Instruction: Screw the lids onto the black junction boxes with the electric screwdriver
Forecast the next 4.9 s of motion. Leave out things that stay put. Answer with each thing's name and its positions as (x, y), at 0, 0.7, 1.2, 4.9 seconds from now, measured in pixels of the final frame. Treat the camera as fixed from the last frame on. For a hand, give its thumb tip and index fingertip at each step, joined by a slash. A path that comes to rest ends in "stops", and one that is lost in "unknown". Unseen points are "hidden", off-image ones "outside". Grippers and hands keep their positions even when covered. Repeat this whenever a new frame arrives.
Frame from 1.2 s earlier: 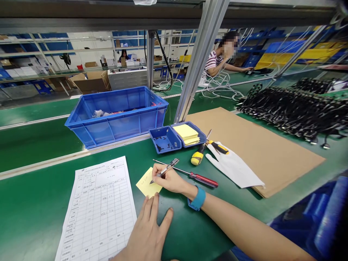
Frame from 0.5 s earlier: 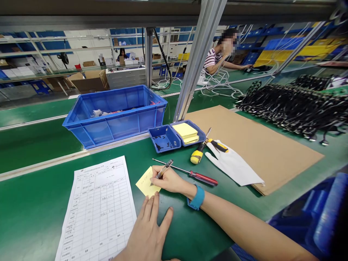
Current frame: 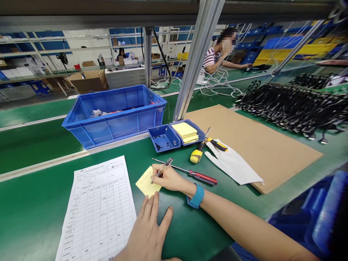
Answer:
ballpoint pen: (163, 170) (164, 166) (164, 165) (162, 138)
left hand: outside/(174, 208) outside/(172, 208) outside/(172, 207) (124, 174)/(126, 167)
right hand: (153, 178)/(157, 179) (154, 174)/(160, 174) (154, 174)/(160, 174) outside

